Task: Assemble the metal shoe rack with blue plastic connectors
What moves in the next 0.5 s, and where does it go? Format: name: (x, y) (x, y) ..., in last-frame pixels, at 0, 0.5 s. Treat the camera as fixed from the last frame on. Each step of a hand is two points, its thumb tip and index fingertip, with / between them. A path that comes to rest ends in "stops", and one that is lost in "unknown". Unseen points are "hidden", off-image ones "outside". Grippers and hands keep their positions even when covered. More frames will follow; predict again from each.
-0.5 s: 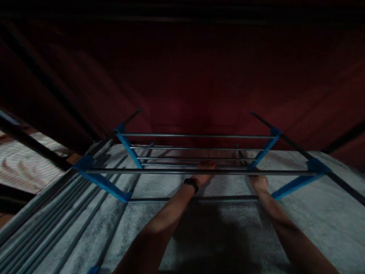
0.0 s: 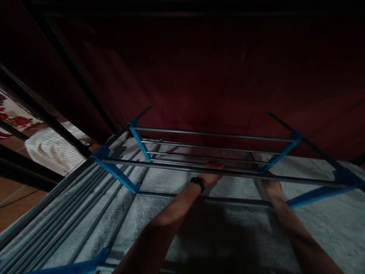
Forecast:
right hand: (263, 177)/(258, 174) (244, 180)/(241, 175)

